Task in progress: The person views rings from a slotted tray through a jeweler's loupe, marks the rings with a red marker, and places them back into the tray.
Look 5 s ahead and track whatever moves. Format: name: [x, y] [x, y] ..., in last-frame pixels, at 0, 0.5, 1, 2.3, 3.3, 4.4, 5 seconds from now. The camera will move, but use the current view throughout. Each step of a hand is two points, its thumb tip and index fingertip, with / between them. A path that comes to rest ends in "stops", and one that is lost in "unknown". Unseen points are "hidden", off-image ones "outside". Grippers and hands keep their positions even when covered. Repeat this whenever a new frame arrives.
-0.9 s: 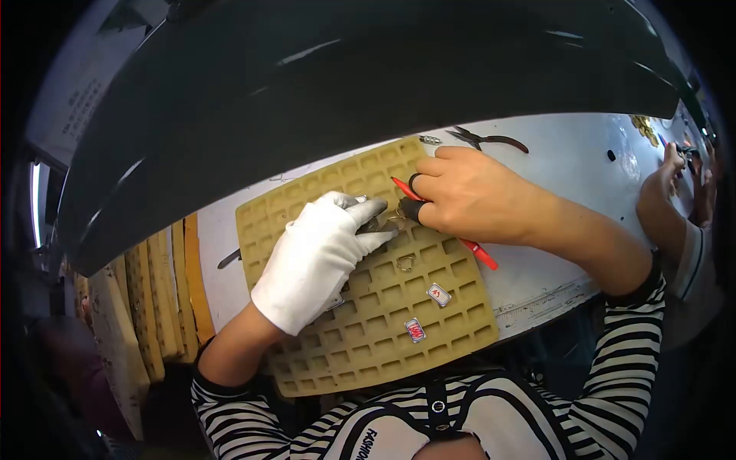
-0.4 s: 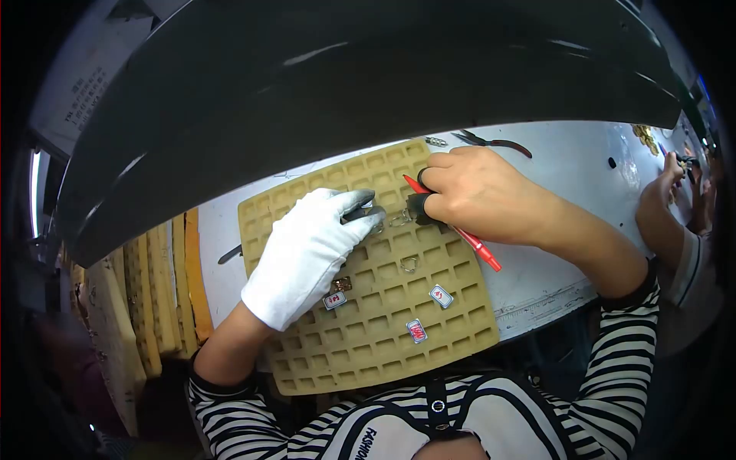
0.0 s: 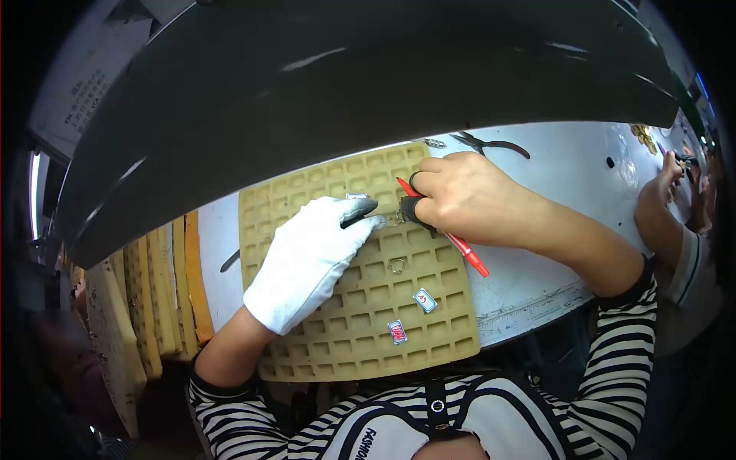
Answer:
red marker: [444, 228] [444, 219] [451, 232] [474, 221] [484, 206] [463, 295] [459, 299]
metal jeweler's loupe: [435, 144] [435, 144] [435, 144] [435, 144] [461, 171] [389, 281] [384, 286]
thin silver ring: [397, 266] [397, 266] [395, 265] [375, 245] [376, 247] hidden hidden
left hand: [378, 241]/[371, 204] [365, 224]/[365, 214] [390, 248]/[371, 223] [374, 246]/[393, 260] [374, 247]/[384, 236] [392, 269]/[411, 265] [384, 270]/[402, 261]
right hand: [440, 213]/[442, 209] [432, 207]/[443, 204] [448, 227]/[453, 221] [413, 240]/[400, 211] [487, 182]/[490, 175] [439, 295]/[432, 270] [430, 300]/[430, 277]

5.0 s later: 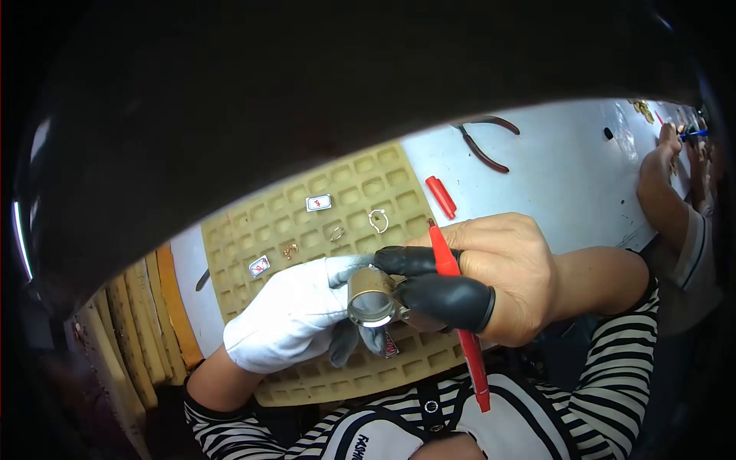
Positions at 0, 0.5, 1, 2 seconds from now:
left hand: [368, 291]/[391, 268] [373, 294]/[394, 296] [402, 310]/[410, 308] [377, 305]/[403, 309]
right hand: [427, 314]/[424, 292] [432, 305]/[454, 294] [428, 306]/[449, 295] [415, 315]/[413, 290]

